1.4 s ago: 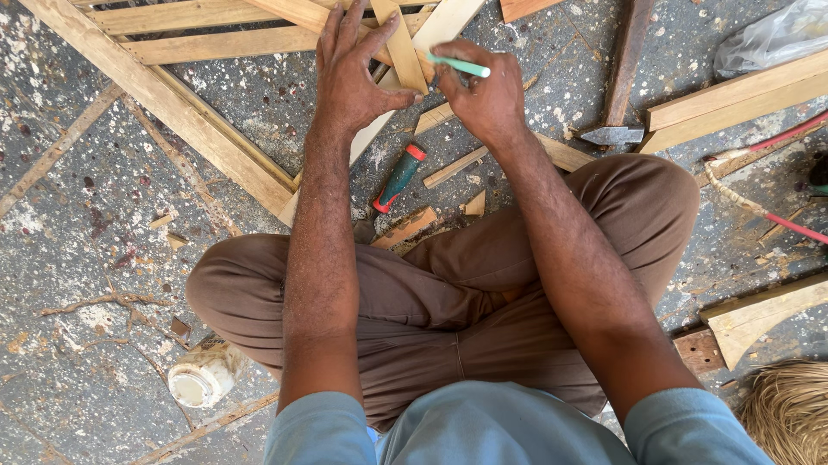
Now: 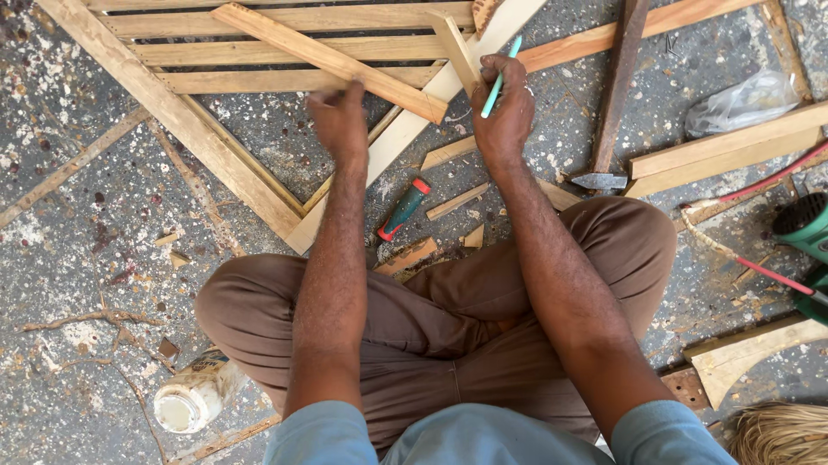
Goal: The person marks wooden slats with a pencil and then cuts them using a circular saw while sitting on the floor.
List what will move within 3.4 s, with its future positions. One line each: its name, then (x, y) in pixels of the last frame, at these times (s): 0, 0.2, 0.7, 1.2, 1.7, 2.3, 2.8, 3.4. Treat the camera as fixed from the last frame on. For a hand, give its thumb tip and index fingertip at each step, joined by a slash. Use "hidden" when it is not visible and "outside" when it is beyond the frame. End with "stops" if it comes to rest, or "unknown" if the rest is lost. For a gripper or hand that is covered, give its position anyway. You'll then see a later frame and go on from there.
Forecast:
mint green pencil: (501, 78) (496, 74) (472, 86) (457, 95) (454, 95) (440, 161) stops
long wooden slat: (330, 62) (324, 60) (299, 28) (318, 34) (321, 33) (316, 33) (325, 29) (364, 43)
short wooden slat: (458, 54) (452, 52) (439, 58) (419, 66) (419, 67) (423, 80) stops
green circular saw: (809, 245) (809, 245) (809, 245) (809, 245) (809, 245) (809, 245) (809, 245) (709, 369)
left hand: (360, 81)/(340, 89) (371, 81)/(371, 89) (343, 46)/(346, 51) (366, 46)/(368, 56) (391, 50)/(387, 55) (386, 46)/(388, 51) (394, 43)/(396, 48) (396, 48)/(398, 48)
right hand: (481, 82)/(490, 62) (478, 79)/(486, 61) (451, 94)/(455, 76) (429, 105)/(441, 85) (429, 104)/(441, 87) (734, 228)/(732, 218) outside outside

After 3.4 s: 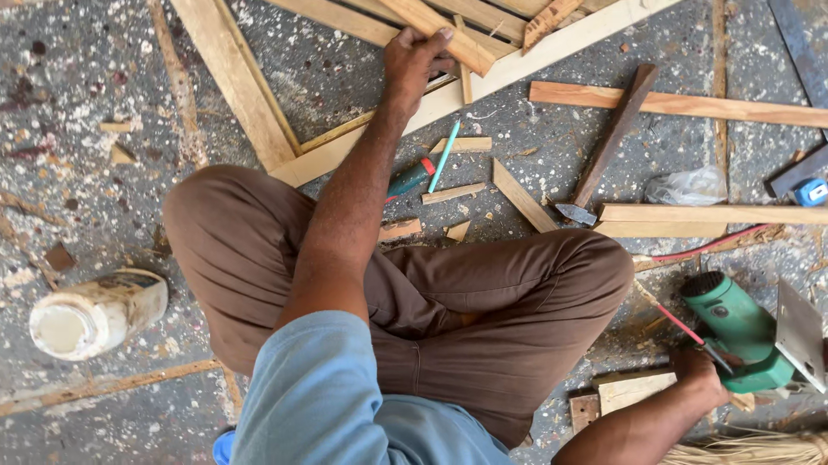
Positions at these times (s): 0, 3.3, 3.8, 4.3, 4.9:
long wooden slat: (417, 15) hidden hidden (508, 56) (492, 49)
green circular saw: (753, 336) (436, 105) (437, 100) (428, 97) (429, 82)
right hand: (751, 353)/(727, 338) (557, 143)/(559, 116) (554, 136)/(558, 111) (551, 137)/(552, 113) (546, 123)/(552, 98)

